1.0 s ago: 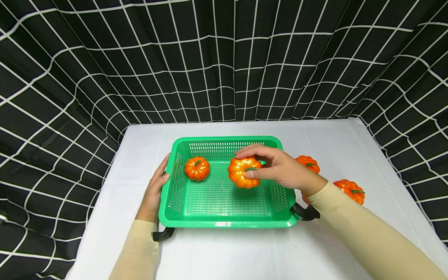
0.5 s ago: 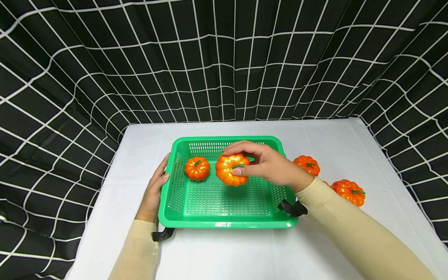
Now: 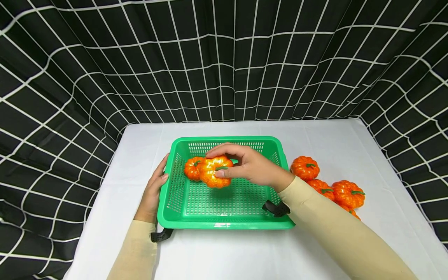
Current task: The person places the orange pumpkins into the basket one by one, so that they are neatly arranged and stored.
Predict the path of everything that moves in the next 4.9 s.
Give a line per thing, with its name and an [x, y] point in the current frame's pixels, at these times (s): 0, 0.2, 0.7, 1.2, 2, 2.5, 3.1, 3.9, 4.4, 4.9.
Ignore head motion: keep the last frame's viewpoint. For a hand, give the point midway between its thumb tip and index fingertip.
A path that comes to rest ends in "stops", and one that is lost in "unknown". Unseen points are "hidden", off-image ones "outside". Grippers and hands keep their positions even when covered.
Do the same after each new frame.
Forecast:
small orange pumpkin: [216, 171] [209, 172] [198, 173] [189, 174] [192, 190] [193, 196] [193, 201] stops
right hand: [216, 167] [209, 168] [196, 169] [188, 169] [188, 187] [190, 194] [192, 198] [194, 195] [194, 188] [193, 174]

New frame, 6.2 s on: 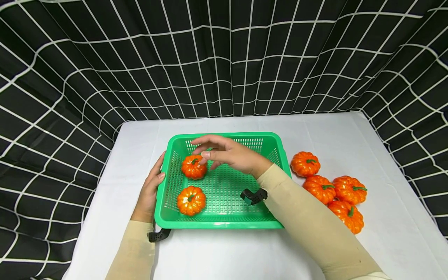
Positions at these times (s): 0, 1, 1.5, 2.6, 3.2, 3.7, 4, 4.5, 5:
right hand: [201, 150] [211, 146] [215, 143] [250, 123] [276, 120] [298, 121] [309, 124] [331, 130] [353, 141]

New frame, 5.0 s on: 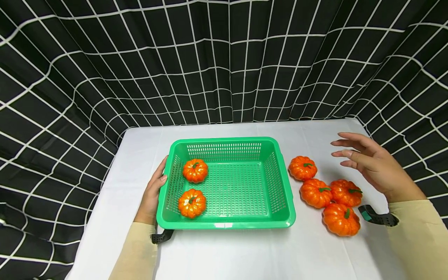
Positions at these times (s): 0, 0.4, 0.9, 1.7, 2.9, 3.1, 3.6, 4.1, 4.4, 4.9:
small orange pumpkin: [345, 193] [345, 193] [345, 193] [346, 193] [348, 184] [349, 182] [350, 176] [344, 173] [340, 172] [332, 168]
right hand: [345, 144] [356, 153] [357, 166] [350, 181] [357, 176] [358, 174] [359, 168] [355, 165] [351, 164] [343, 161]

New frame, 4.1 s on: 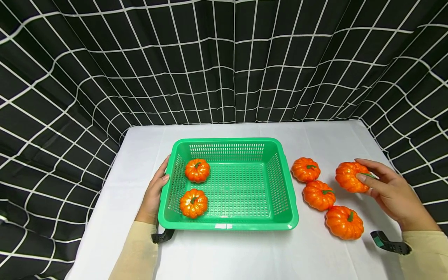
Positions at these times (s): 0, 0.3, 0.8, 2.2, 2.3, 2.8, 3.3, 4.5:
small orange pumpkin: [352, 177] [348, 175] [340, 171] [295, 173] [292, 173] [280, 172] [270, 171] [247, 165]
right hand: [359, 168] [356, 166] [347, 164] [299, 164] [296, 164] [283, 165] [273, 162] [250, 157]

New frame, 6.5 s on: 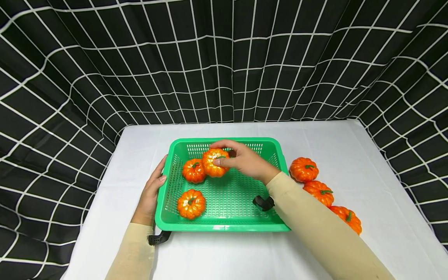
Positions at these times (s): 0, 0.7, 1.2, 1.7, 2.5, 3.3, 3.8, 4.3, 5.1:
small orange pumpkin: [216, 163] [220, 165] [222, 170] [225, 172] [221, 171] stops
right hand: [215, 155] [219, 158] [222, 163] [224, 165] [223, 165] [223, 158] [223, 151] [225, 146] [232, 138]

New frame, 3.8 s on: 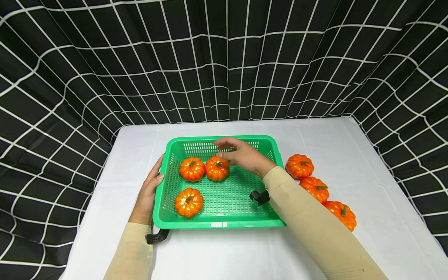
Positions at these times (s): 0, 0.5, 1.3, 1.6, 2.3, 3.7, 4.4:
right hand: [219, 149] [221, 144] [228, 136] [238, 131] [250, 129] [296, 124] [302, 143]

